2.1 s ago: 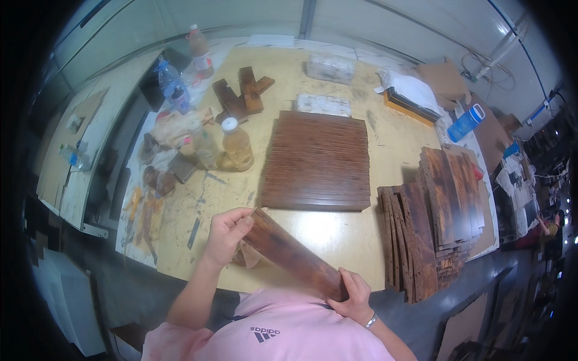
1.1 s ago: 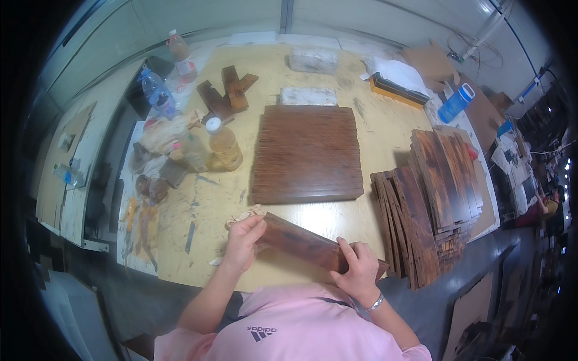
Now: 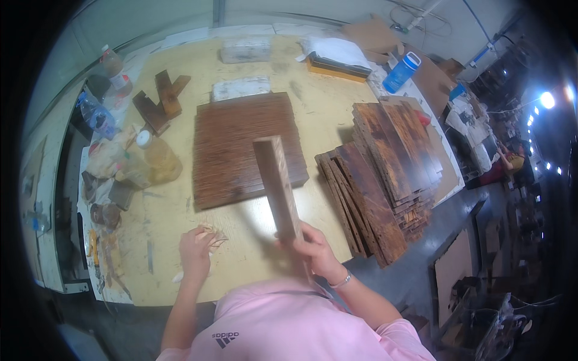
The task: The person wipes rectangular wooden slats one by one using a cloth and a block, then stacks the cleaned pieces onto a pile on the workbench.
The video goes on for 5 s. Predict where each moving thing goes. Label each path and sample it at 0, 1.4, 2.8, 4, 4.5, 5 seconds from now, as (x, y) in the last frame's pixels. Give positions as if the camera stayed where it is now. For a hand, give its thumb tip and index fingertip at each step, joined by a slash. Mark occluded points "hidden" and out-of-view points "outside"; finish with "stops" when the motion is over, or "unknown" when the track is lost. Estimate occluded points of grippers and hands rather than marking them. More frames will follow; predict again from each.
dark brown wooden slat: (284, 203) (290, 192) (275, 227) (253, 253) (249, 252) (248, 255)
stained white cloth: (210, 240) (235, 234) (236, 241) (201, 267) (203, 264) (204, 263)
left hand: (208, 244)/(208, 232) (232, 222)/(233, 209) (235, 237)/(235, 225) (201, 257)/(199, 241) (203, 252)/(202, 238) (198, 250)/(200, 238)
right hand: (292, 240)/(281, 225) (304, 203)/(282, 209) (282, 224)/(276, 236) (260, 241)/(264, 252) (263, 256)/(259, 248) (270, 257)/(262, 253)

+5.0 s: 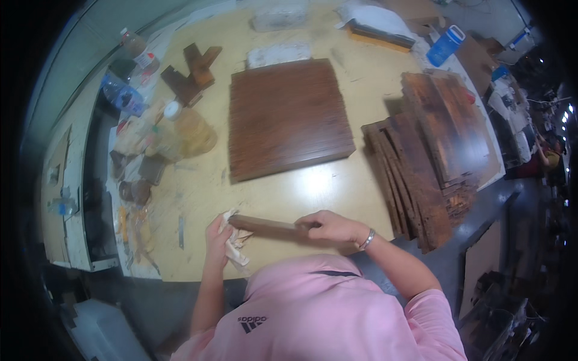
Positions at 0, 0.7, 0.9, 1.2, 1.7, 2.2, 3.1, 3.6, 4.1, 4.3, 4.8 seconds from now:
dark brown wooden slat: (284, 231) (413, 194) (432, 173) (417, 165) (427, 175) stops
golden brown wooden slat: (294, 168) (294, 168) (294, 168) (294, 168) (286, 171) (271, 214) (289, 207) stops
stained white cloth: (237, 240) (238, 234) (237, 235) (239, 235) (240, 236) (322, 218) (207, 218) stops
yellow utility knife: (123, 222) (123, 222) (123, 222) (123, 222) (123, 222) (123, 222) (123, 220) (108, 238) (251, 228) (219, 204) (250, 202)
left hand: (232, 226)/(233, 213) (230, 220)/(235, 212) (230, 219)/(236, 212) (234, 223)/(237, 215) (236, 224)/(238, 218) (297, 222)/(298, 203) (132, 236)/(128, 229) (124, 246)/(118, 240) (251, 234)/(240, 220) (234, 220)/(221, 211) (258, 221)/(244, 211)
right hand: (309, 235)/(299, 230) (431, 206)/(427, 190) (444, 179)/(440, 166) (430, 170)/(426, 157) (319, 171)/(320, 163) (299, 216)/(301, 212) (314, 197)/(310, 191) (295, 174)/(291, 149) (290, 160)/(296, 125) (290, 159)/(297, 124) unknown

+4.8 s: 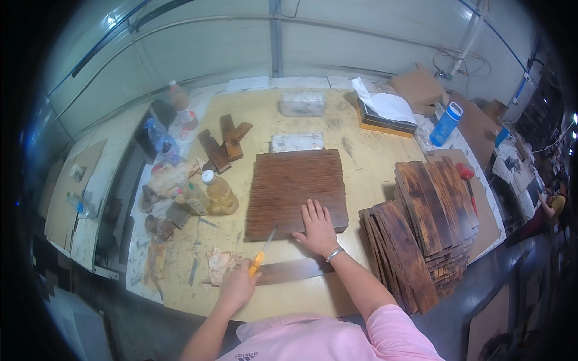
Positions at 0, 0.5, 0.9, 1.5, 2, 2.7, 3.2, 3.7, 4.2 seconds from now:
golden brown wooden slat: (294, 270) (294, 270) (294, 270) (294, 270) (294, 270) (286, 271) (277, 241) (275, 237) (280, 259)
stained white cloth: (222, 264) (222, 264) (222, 264) (222, 264) (222, 264) (222, 262) (265, 236) (276, 271) (256, 255)
yellow utility knife: (258, 259) (230, 265) (240, 274) (153, 263) (137, 244) (140, 256) stops
left hand: (262, 277)/(252, 267) (241, 281)/(230, 271) (246, 285)/(236, 274) (166, 277)/(156, 270) (147, 255)/(138, 254) (224, 262)/(227, 253) (267, 247)/(268, 231) (279, 274)/(282, 264) (266, 252)/(267, 244)

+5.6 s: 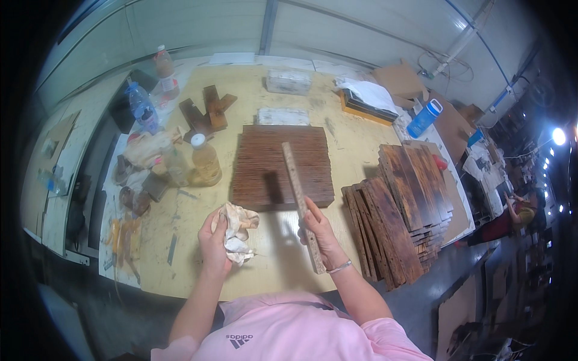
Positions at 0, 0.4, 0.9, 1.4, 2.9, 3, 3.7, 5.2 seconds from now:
golden brown wooden slat: (303, 208) (298, 216) (292, 237) (307, 251) (400, 226) stops
glossy brown wooden slat: (280, 208) (280, 208) (280, 208) (280, 208) (266, 235) (263, 238) (262, 235) (308, 190)
stained white cloth: (238, 231) (292, 261) (214, 201) (238, 221) (275, 242) (271, 239) (255, 217) (244, 242)
left hand: (223, 217)/(226, 208) (288, 266)/(292, 255) (208, 188)/(210, 180) (238, 209)/(238, 201) (274, 251)/(277, 235) (277, 250)/(280, 235) (250, 215)/(259, 207) (254, 238)/(251, 229)
right hand: (308, 210)/(302, 201) (304, 218)/(298, 213) (312, 249)/(307, 240) (312, 275)/(320, 248) (292, 236)/(298, 235) (291, 239)/(297, 238) (285, 247)/(269, 262) (313, 213)/(298, 206)

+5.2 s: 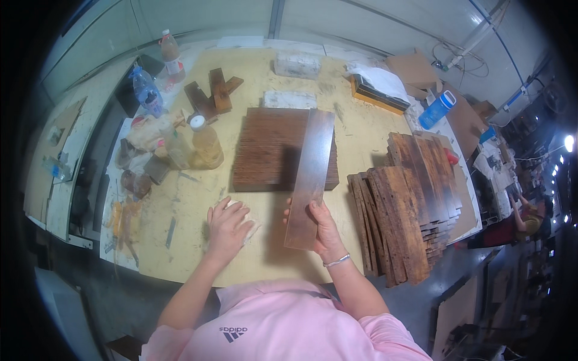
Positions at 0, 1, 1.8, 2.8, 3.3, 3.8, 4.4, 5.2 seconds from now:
glossy brown wooden slat: (310, 176) (281, 196) (290, 260) (296, 259) (293, 253) (295, 254) (292, 255) (292, 249)
stained white cloth: (242, 227) (226, 227) stops
thin metal scraper blade: (171, 232) (171, 232) (189, 252) (280, 225) (306, 279) (300, 261) (316, 309) (195, 253)
left hand: (252, 224)/(250, 214) (243, 238)/(245, 238) (184, 262)/(183, 256) (272, 229)/(273, 226) (296, 284)/(301, 277) (289, 271)/(295, 266) (300, 313)/(305, 309) (136, 234)/(129, 225)
right hand: (314, 201)/(300, 192) (293, 221)/(283, 213) (313, 278)/(306, 278) (326, 284)/(306, 288) (339, 268)/(301, 285) (339, 266)/(302, 285) (327, 271)/(302, 284) (310, 272)/(304, 270)

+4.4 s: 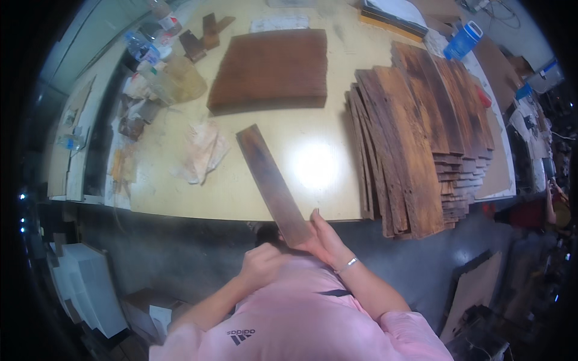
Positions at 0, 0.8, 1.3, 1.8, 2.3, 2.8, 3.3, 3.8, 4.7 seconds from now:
glossy brown wooden slat: (274, 183) (280, 175) (219, 145) (208, 92) (228, 82) (232, 137) (239, 148) (252, 133) (252, 131)
stained white cloth: (203, 151) (203, 151) (203, 151) (203, 151) (203, 151) (203, 151) (203, 151) (206, 141) (220, 84)
thin metal scraper blade: (294, 254) (176, 182) (176, 182) (176, 182) (176, 182) (176, 182) (176, 182) hidden hidden
small yellow block: hidden (128, 162) (141, 134) (171, 179) (190, 158) (166, 109) (145, 125) (130, 140) (130, 140)
left hand: (278, 256)/(284, 252) (134, 173)/(127, 166) (149, 146)/(141, 129) (190, 189)/(185, 169) (205, 182)/(200, 158) (174, 122)/(168, 106) (156, 137)/(148, 124) (209, 151)/(213, 139) (213, 107)/(223, 96)
right hand: (317, 209)/(288, 222) (295, 207)/(289, 203) (235, 178)/(237, 185) (219, 121)/(220, 131) (237, 108)/(235, 116) (253, 165)/(255, 174) (263, 176)/(267, 182) (268, 164)/(269, 175) (271, 163)/(277, 177)

